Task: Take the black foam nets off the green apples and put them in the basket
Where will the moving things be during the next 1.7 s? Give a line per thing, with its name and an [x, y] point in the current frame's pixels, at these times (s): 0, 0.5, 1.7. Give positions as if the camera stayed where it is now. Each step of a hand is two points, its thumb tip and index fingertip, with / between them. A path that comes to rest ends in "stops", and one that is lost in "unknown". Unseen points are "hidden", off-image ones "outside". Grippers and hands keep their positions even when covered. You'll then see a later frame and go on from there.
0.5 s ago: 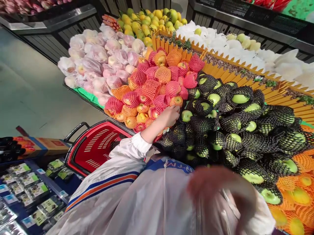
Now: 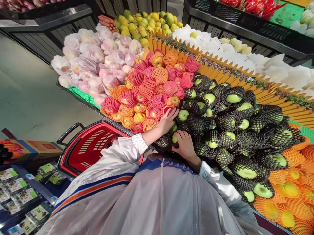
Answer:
green apple: [175, 138] [182, 143] [195, 150]
left hand: [171, 124]/[175, 122] [167, 132]/[176, 124] [191, 158]/[196, 141]
right hand: [174, 145]/[173, 135] [179, 148]/[178, 137] [188, 158]/[194, 140]

